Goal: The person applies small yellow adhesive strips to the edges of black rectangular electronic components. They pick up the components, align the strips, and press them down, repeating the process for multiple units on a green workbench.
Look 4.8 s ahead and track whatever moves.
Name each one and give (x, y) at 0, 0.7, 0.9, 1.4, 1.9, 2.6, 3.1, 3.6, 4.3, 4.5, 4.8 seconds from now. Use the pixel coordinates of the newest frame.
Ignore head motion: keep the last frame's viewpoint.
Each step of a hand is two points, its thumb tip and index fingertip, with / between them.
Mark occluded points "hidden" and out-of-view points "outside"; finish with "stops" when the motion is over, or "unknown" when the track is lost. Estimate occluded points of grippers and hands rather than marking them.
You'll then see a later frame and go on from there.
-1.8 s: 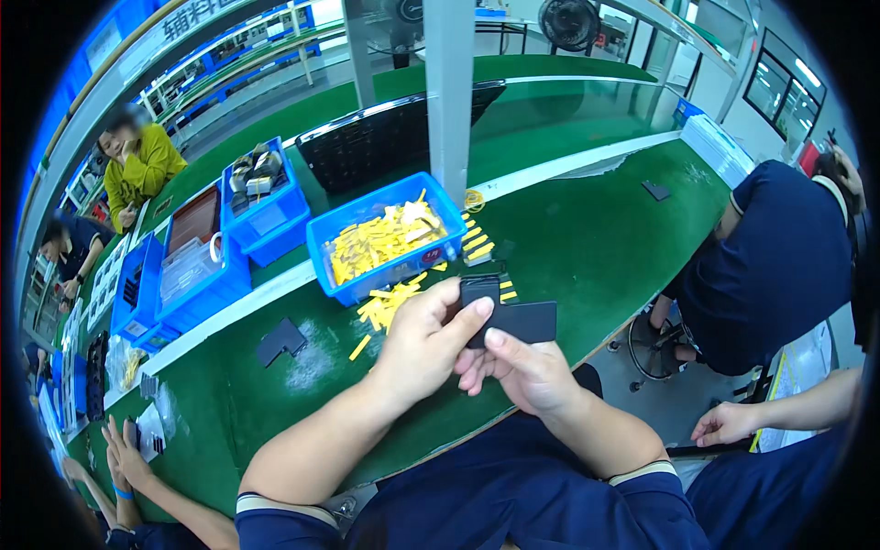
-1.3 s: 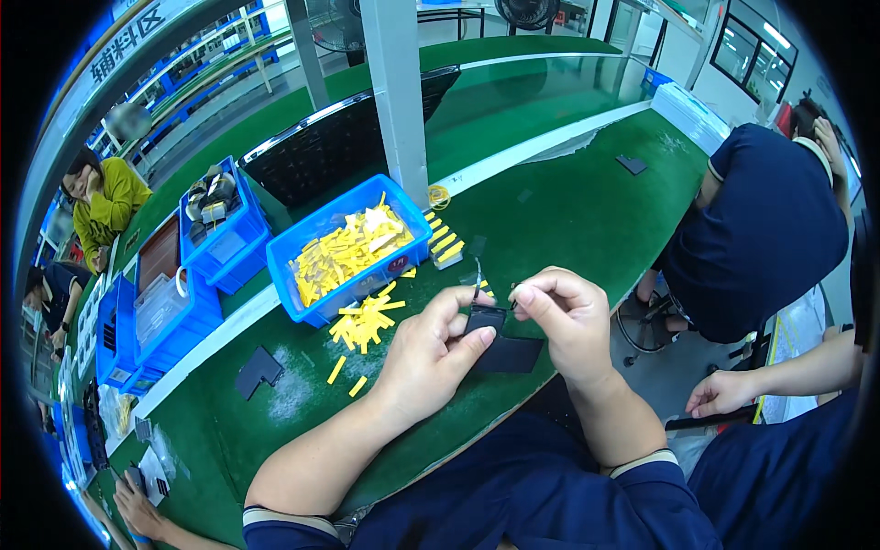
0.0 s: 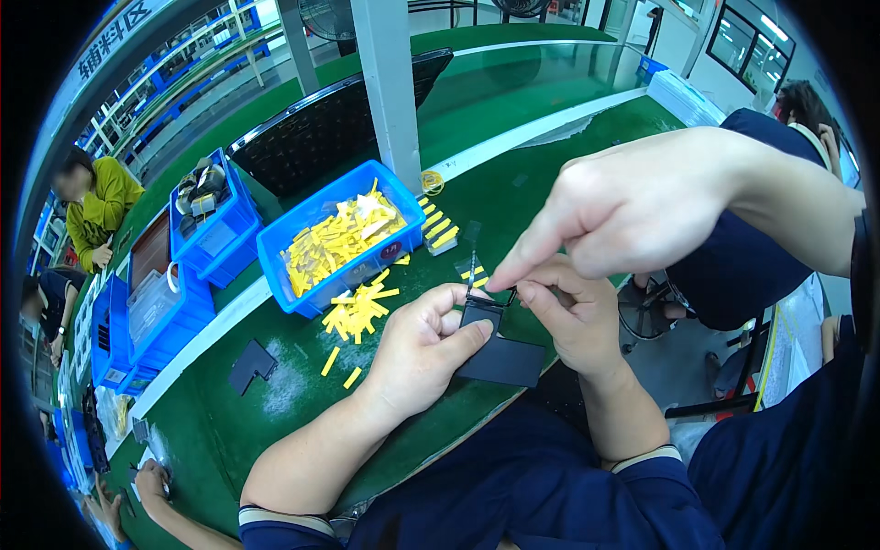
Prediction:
black L-shaped battery with flex cables: (492, 351) (492, 353) (492, 353) (498, 365) (500, 368) (488, 347) (494, 350) (493, 347) (493, 334) (482, 323) (474, 319)
left hand: (488, 326)/(491, 306) (488, 328)/(488, 308) (484, 326)/(487, 308) (494, 339)/(498, 318) (495, 338)/(503, 320) (484, 330)/(470, 299) (490, 341)/(478, 324) (487, 338)/(477, 317) (484, 331)/(475, 312) (476, 312)/(468, 296) (464, 295)/(461, 289)
right hand: (520, 293)/(518, 286) (518, 292)/(518, 287) (515, 299)/(517, 295) (514, 308)/(519, 300) (521, 321)/(510, 301) (500, 309)/(497, 299) (504, 313)/(500, 305) (501, 313)/(500, 305) (507, 305)/(509, 298) (496, 302)/(497, 290) (483, 306)/(487, 291)

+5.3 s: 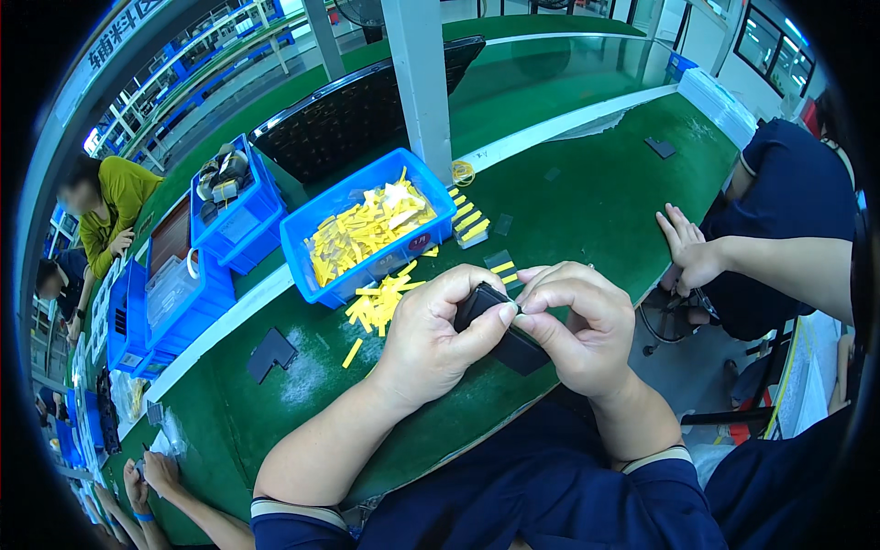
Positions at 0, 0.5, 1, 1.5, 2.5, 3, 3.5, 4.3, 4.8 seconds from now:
black L-shaped battery with flex cables: (507, 337) (510, 348) (513, 323) (515, 329) (514, 318) (514, 321) (511, 327) (515, 320) (505, 330)
left hand: (510, 310)/(503, 304) (516, 325)/(511, 311) (508, 313)/(499, 274) (505, 316)/(498, 273) (487, 303)/(494, 293) (499, 300)/(496, 288) (501, 306)/(494, 295) (493, 311)/(486, 301) (497, 315)/(491, 303)
right hand: (515, 319)/(525, 309) (519, 325)/(528, 308) (516, 299)/(509, 282) (511, 295)/(505, 288) (514, 285)/(513, 279) (517, 292)/(516, 283) (518, 295)/(514, 291) (535, 292)/(531, 282) (521, 310)/(517, 288)

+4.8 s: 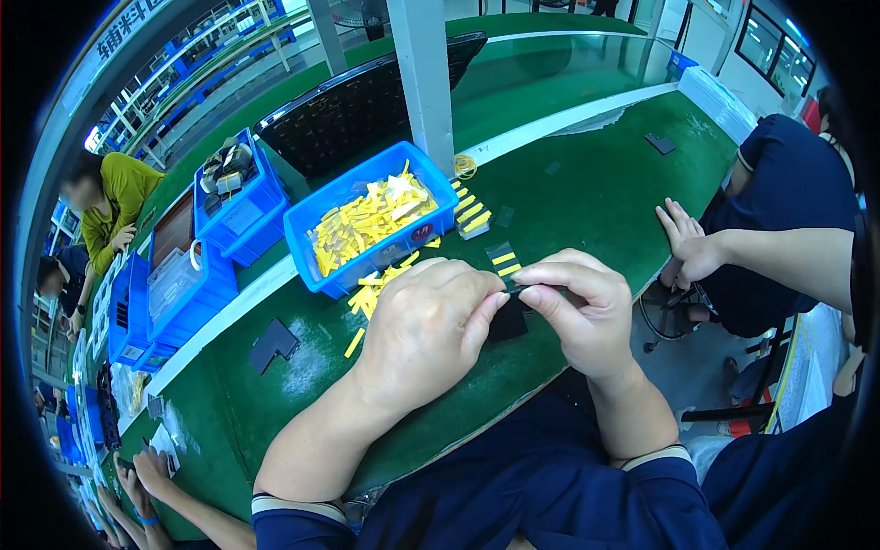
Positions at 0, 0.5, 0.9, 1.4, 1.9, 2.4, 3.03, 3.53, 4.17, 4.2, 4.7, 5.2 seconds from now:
black L-shaped battery with flex cables: (507, 316) (530, 283) (527, 293) (529, 288) (529, 288) (525, 287) (513, 305) (509, 304) (508, 291) (508, 291) (504, 284) (497, 282)
left hand: (499, 302)/(493, 289) (517, 291)/(511, 271) (512, 291)/(508, 279) (512, 284)/(504, 267) (508, 282)/(505, 265) (503, 277)/(504, 267) (492, 265)/(492, 265) (483, 267)/(479, 265) (482, 269)/(471, 264) (480, 266)/(469, 260) stops
right hand: (523, 297)/(519, 275) (558, 276)/(559, 263) (542, 288)/(545, 270) (546, 279)/(554, 267) (546, 278)/(552, 266) (543, 276)/(548, 264) (529, 268)/(524, 266) (523, 264)/(516, 263) (529, 259)/(527, 255) (528, 260)/(526, 256) (527, 256)/(526, 252) (517, 256)/(516, 246)

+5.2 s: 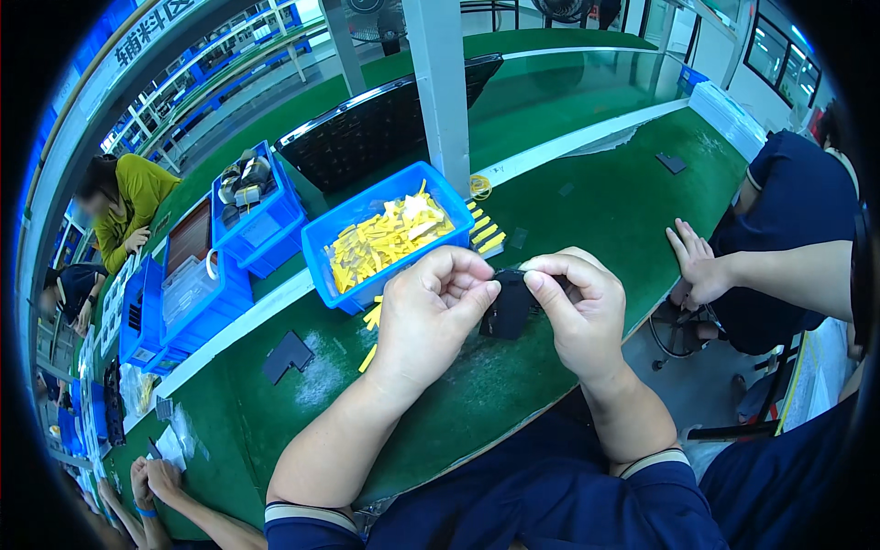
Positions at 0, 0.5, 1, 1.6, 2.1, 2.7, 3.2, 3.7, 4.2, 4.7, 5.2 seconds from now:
black L-shaped battery with flex cables: (510, 304) (511, 305) (513, 311) (519, 311) (517, 311) (501, 300) (402, 299) (413, 333) (415, 348) (420, 345) (418, 340)
left hand: (490, 288)/(484, 278) (489, 290)/(481, 289) (491, 297)/(482, 288) (495, 295)/(489, 288) (499, 299)/(488, 294) (476, 295)/(476, 274) (391, 297)/(377, 283) (402, 336)/(393, 319) (401, 341)/(391, 332) (401, 340)/(391, 329) (394, 331)/(391, 326)
right hand: (530, 279)/(529, 270) (529, 283)/(529, 273) (531, 288)/(530, 277) (538, 286)/(538, 276) (533, 291)/(533, 281) (514, 274)/(513, 264) (410, 272)/(404, 263) (419, 316)/(415, 303) (418, 327)/(417, 318) (420, 325)/(421, 317) (419, 315)/(421, 306)

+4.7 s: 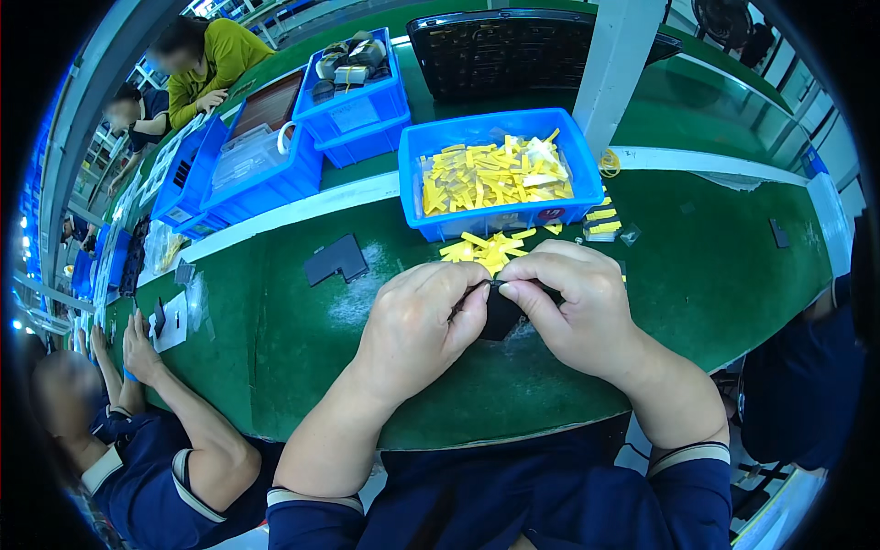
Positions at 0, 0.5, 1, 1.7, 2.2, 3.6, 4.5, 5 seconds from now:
left hand: (481, 294)/(476, 278) (478, 281)/(478, 275) (484, 302)/(475, 296) (484, 289)/(473, 275) (487, 294)/(480, 289) (497, 297)/(485, 289) (495, 299)/(483, 282) (497, 292)/(487, 266)

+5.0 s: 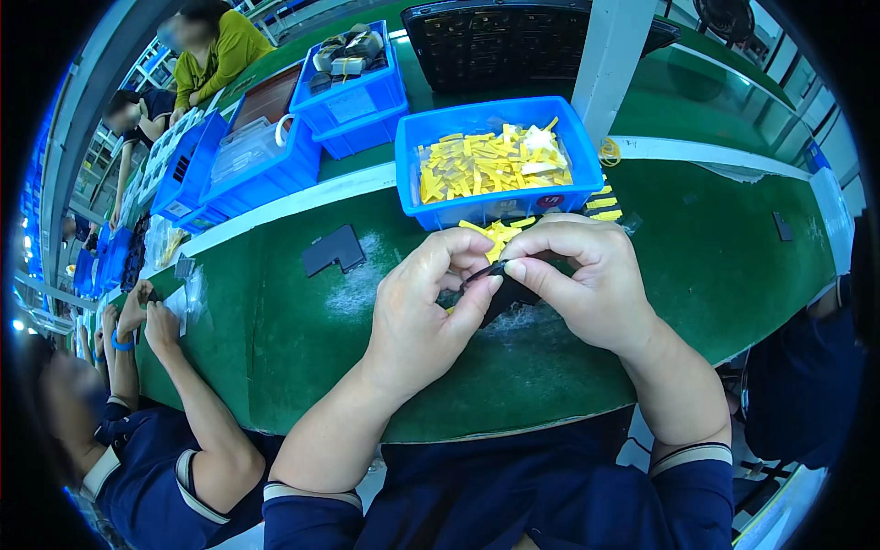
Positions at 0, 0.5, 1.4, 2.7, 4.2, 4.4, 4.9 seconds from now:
left hand: (495, 280)/(485, 253) (486, 278)/(484, 259) (492, 276)/(494, 265) (486, 274)/(493, 266) (490, 277)/(486, 273) stops

